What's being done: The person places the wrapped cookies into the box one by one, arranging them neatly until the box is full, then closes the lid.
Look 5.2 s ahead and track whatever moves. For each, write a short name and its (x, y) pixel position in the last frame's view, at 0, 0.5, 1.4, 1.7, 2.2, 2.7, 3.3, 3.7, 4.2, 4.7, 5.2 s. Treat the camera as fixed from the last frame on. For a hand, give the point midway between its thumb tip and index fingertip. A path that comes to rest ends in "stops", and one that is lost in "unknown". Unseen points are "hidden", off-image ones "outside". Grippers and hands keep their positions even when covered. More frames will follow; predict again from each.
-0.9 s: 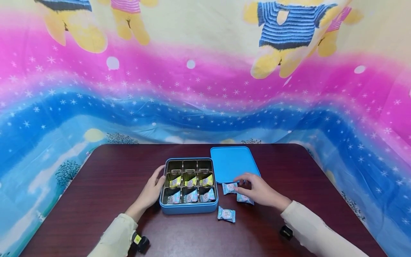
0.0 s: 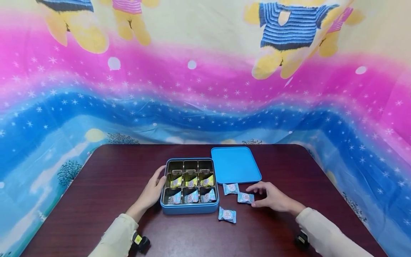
blue wrapped cookie: (246, 198) (246, 198) (247, 199) (248, 200) (250, 200) (250, 198) (248, 191) (244, 188) (240, 183) (234, 179) (229, 175)
right hand: (251, 198) (252, 200) (252, 200) (253, 201) (255, 202) (256, 200) (253, 194) (249, 190) (245, 184) (238, 180) (233, 176)

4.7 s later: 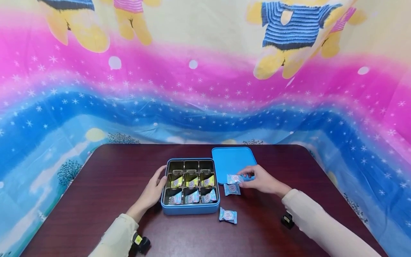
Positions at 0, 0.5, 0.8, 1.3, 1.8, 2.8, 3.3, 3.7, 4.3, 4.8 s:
blue wrapped cookie: (235, 179) (230, 175) (226, 173) (219, 168) (214, 165) (208, 167) stops
right hand: (240, 181) (234, 176) (230, 174) (224, 170) (218, 166) (211, 167) (209, 168) stops

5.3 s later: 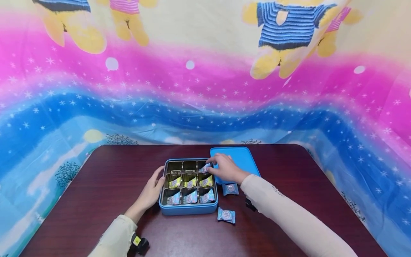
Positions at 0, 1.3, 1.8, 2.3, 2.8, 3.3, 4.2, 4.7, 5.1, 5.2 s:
right hand: (208, 167) (215, 173) (220, 178) (226, 182) (232, 184) (235, 189) (235, 193) (233, 197) stops

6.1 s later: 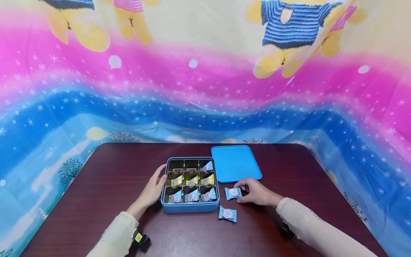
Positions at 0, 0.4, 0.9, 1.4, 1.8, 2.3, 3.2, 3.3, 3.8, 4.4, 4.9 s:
blue wrapped cookie: (233, 193) (234, 193) (233, 193) (232, 187) (230, 182) (226, 177) (218, 169) (216, 167) (212, 165) (206, 163) (202, 163)
right hand: (237, 197) (239, 197) (239, 197) (237, 192) (234, 186) (231, 181) (222, 173) (222, 172) (216, 168) (210, 165) (205, 165)

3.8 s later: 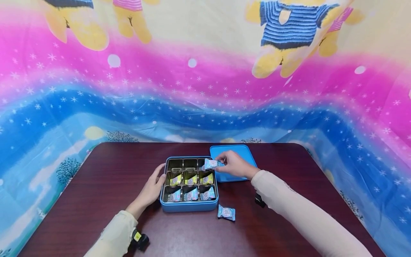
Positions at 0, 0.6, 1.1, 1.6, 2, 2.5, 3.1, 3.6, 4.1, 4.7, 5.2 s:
blue wrapped cookie: (211, 164) (205, 163) (201, 162) (197, 163) (196, 163) (193, 165) stops
right hand: (215, 168) (209, 164) (204, 164) (200, 163) (198, 163) (195, 165) (192, 166) (192, 166) (196, 165) (206, 161) (215, 167)

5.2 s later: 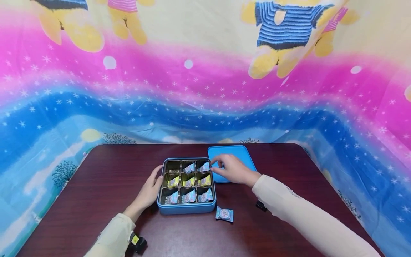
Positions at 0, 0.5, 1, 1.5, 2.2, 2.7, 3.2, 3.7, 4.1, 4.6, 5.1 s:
blue wrapped cookie: (225, 214) (225, 214) (225, 214) (225, 214) (224, 214) (225, 216) (226, 215) (226, 214) (230, 211) (233, 203) (232, 196)
right hand: (212, 168) (223, 180) (229, 188) (230, 202) (229, 214) (229, 215) (232, 215) (233, 214) (236, 209) (240, 202) (240, 195)

